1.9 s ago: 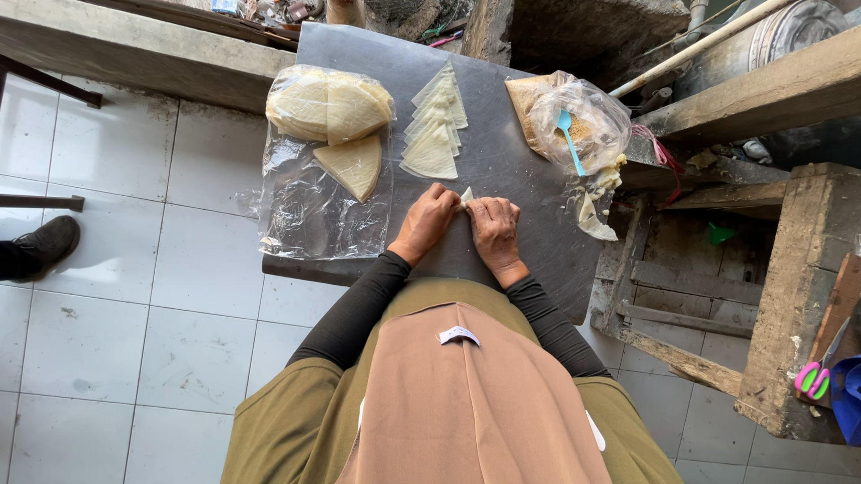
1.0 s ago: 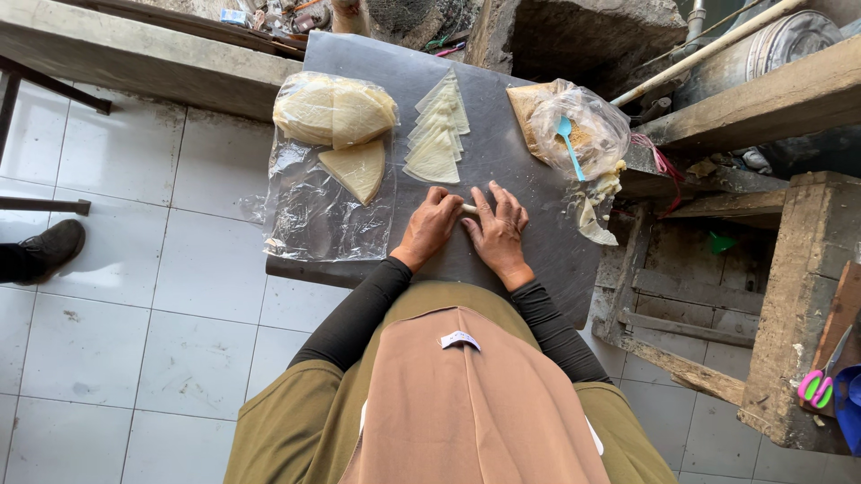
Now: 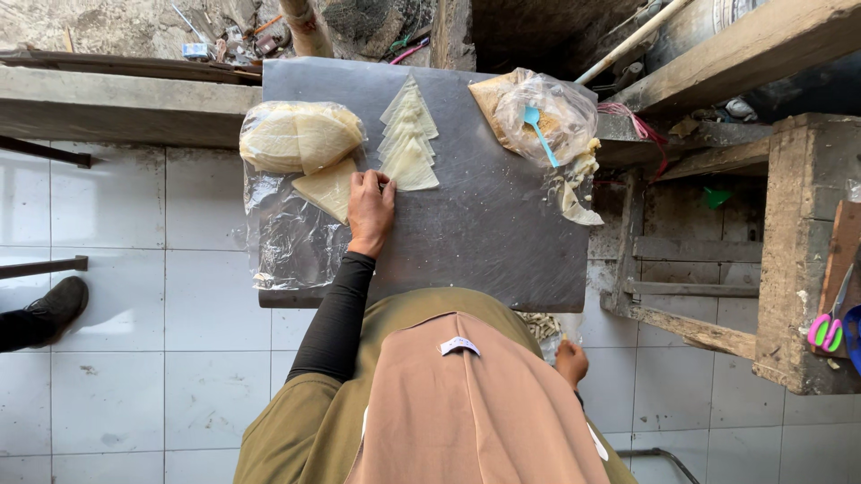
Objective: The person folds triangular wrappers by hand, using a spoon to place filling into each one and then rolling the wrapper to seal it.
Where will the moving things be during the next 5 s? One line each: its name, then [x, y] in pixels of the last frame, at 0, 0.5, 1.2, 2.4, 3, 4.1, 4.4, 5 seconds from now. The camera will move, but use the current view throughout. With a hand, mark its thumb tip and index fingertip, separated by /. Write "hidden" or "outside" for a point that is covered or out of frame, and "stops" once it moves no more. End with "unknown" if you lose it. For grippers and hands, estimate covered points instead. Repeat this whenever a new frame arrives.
light blue plastic spoon: [541, 136] [541, 136] [534, 131] [544, 156] [462, 235] [543, 141] [530, 132] [530, 132]
pale triangular pastry wrapper: [412, 171] [416, 173] [446, 224] stops
left hand: [392, 183]/[382, 182] [414, 175]/[404, 175] [422, 227]/[418, 224] [419, 232]/[415, 229] [420, 235]/[415, 232] [424, 233]/[424, 224] [426, 235]/[427, 226] [431, 237]/[431, 225]
right hand: [564, 331]/[563, 334] [643, 310]/[660, 308] [540, 148]/[547, 141] [564, 181]/[560, 175] [486, 249]/[486, 239] [559, 157]/[568, 149] [493, 221]/[493, 214] [460, 241]/[458, 234]

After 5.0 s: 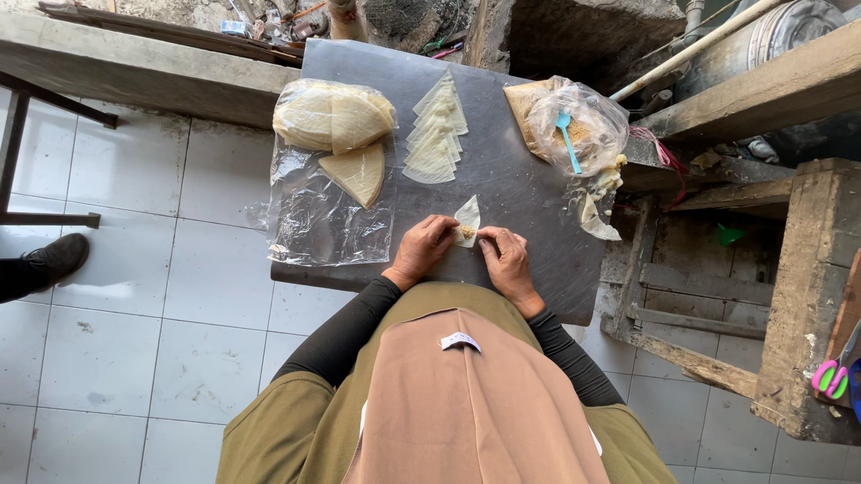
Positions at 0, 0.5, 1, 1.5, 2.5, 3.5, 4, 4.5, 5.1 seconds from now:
pale triangular pastry wrapper: [467, 225] [464, 222] [464, 220] [465, 219] [466, 214] [465, 211] [464, 209] [464, 209] [463, 196]
left hand: [453, 234]/[455, 222] [452, 235]/[456, 227] [451, 240]/[457, 233] [457, 241]/[458, 231] [456, 221]/[452, 215] [457, 217]/[454, 214] [459, 214]/[453, 212] [456, 214]/[452, 212] [447, 203]/[445, 199]
right hand: [482, 241]/[481, 234] [469, 238]/[468, 232] [467, 245]/[464, 234] [465, 245]/[464, 232] [465, 231]/[465, 225] [464, 226]/[467, 219] [465, 221]/[466, 214] [464, 219]/[465, 212] [456, 209]/[472, 176]

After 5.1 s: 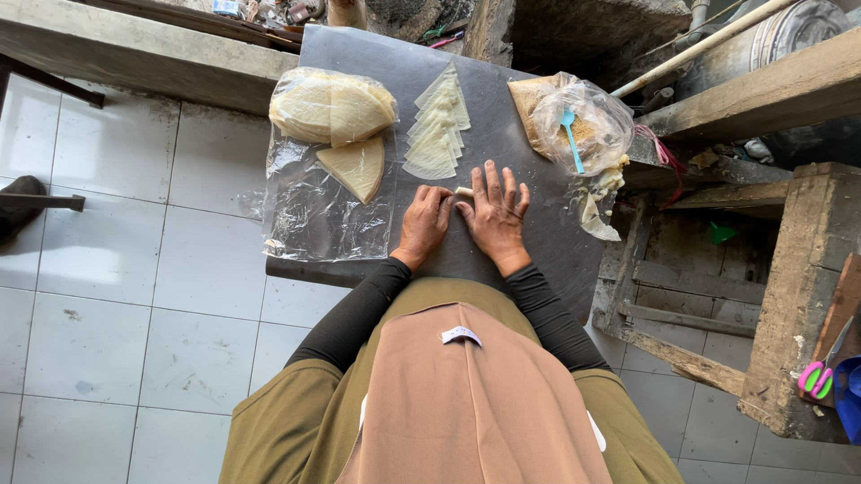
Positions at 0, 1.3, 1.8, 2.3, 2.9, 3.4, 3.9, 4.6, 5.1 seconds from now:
light blue plastic spoon: [572, 138] [572, 138] [572, 138] [572, 138] [577, 134] [580, 140] [573, 168] [474, 217] [485, 209]
pale triangular pastry wrapper: [465, 192] [590, 333] hidden hidden hidden hidden hidden hidden hidden
pale triangular pastry wrapper: [430, 161] [440, 159] [459, 155] [470, 204] [463, 203] [461, 203] stops
left hand: [450, 199]/[447, 195] [421, 162]/[413, 162] [472, 138]/[464, 134] [450, 200]/[445, 194] [443, 208]/[437, 204] [442, 207]/[438, 202] [435, 207]/[432, 204] stops
right hand: [458, 205]/[475, 172] [592, 330]/[588, 331] [625, 325]/[629, 325] [617, 246]/[632, 238] [585, 156]/[589, 152] [592, 165]/[589, 163] [588, 199]/[585, 196] [502, 233]/[501, 225] [511, 232]/[514, 223]

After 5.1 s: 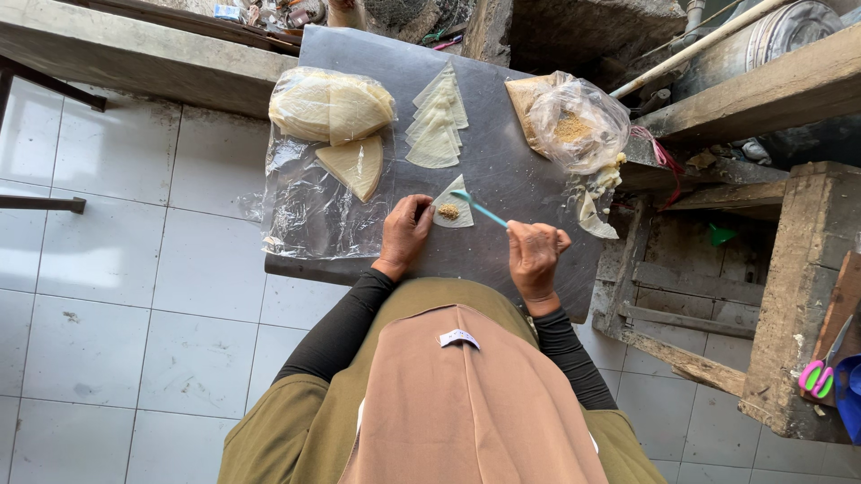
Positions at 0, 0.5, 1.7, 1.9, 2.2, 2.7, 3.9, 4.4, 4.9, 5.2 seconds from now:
light blue plastic spoon: [482, 210] [584, 155] [570, 142] stops
left hand: [432, 208]/[428, 201] [435, 211]/[434, 203] [440, 215]/[439, 206] [439, 215]/[439, 208] [440, 216]/[440, 207] [441, 216]/[442, 208] [444, 224]/[444, 218] [440, 217]/[435, 209] [443, 225]/[441, 220] [442, 218]/[438, 216]
right hand: [507, 233]/[510, 224] [591, 182]/[612, 170] [468, 223]/[467, 219] [465, 220]/[465, 213] [462, 216]/[459, 207] [454, 220]/[452, 213] [456, 223]/[454, 218] [457, 220]/[458, 210] [450, 224]/[452, 220] [448, 227]/[451, 221]

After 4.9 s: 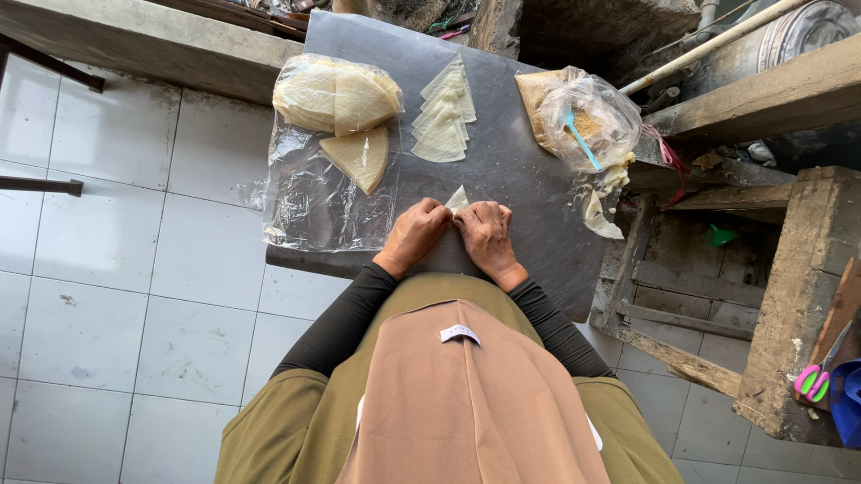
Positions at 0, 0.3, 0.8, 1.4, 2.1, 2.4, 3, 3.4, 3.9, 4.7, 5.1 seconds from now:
pale triangular pastry wrapper: [456, 206] [454, 205] [454, 204] [457, 203] [454, 197] [456, 182] [475, 195] [612, 326] hidden hidden hidden
pale triangular pastry wrapper: [439, 144] [439, 144] [439, 144] [439, 144] [439, 144] [439, 144] [439, 144] [445, 143] [512, 147] [470, 205] [468, 203]
left hand: [448, 221]/[446, 216] [447, 214]/[443, 212] [448, 210]/[444, 207] [448, 206]/[444, 204] [444, 192]/[442, 183] [438, 187]/[438, 174] [426, 151]/[410, 141] [424, 148]/[414, 147] [514, 133]/[510, 124] [446, 205]/[443, 199] [445, 205]/[442, 199]
right hand: [455, 220]/[457, 217] [453, 224]/[457, 218] [456, 216]/[456, 211] [460, 214]/[460, 208] [451, 215]/[460, 185] [447, 192]/[466, 154] [478, 202]/[482, 195] [610, 324]/[615, 325] [584, 341]/[580, 349] [591, 165]/[604, 158] [591, 152]/[597, 147]

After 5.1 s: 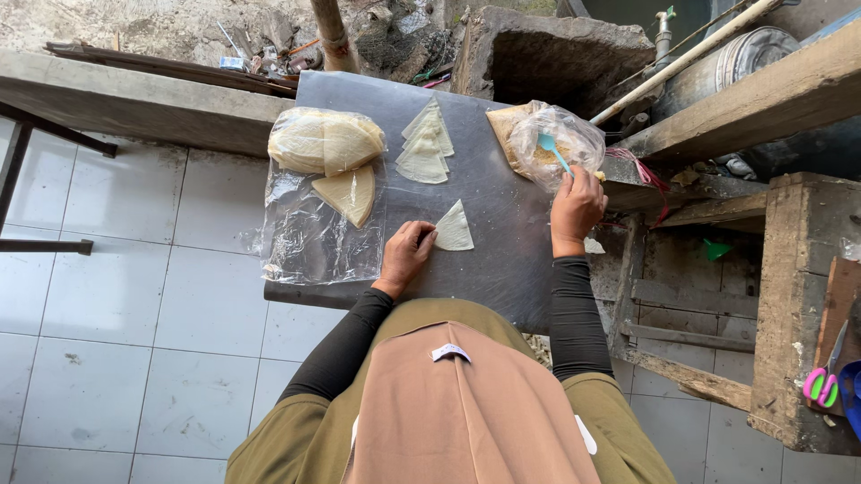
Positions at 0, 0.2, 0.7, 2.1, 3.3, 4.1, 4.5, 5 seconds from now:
light blue plastic spoon: [558, 156] [546, 160] [559, 161] [470, 242] [545, 159] stops
left hand: [433, 233]/[430, 228] [433, 232]/[429, 228] [431, 233]/[428, 228] [429, 233]/[426, 229] [435, 235]/[434, 226] [441, 239]/[441, 227] [443, 239]/[443, 233] [443, 250]/[443, 235]
right hand: [567, 174]/[573, 169] [555, 179]/[559, 177] [570, 180]/[573, 179] [489, 252]/[490, 245] [486, 242]/[486, 234] [457, 242]/[459, 232] [452, 241]/[452, 233] [453, 247]/[451, 234]

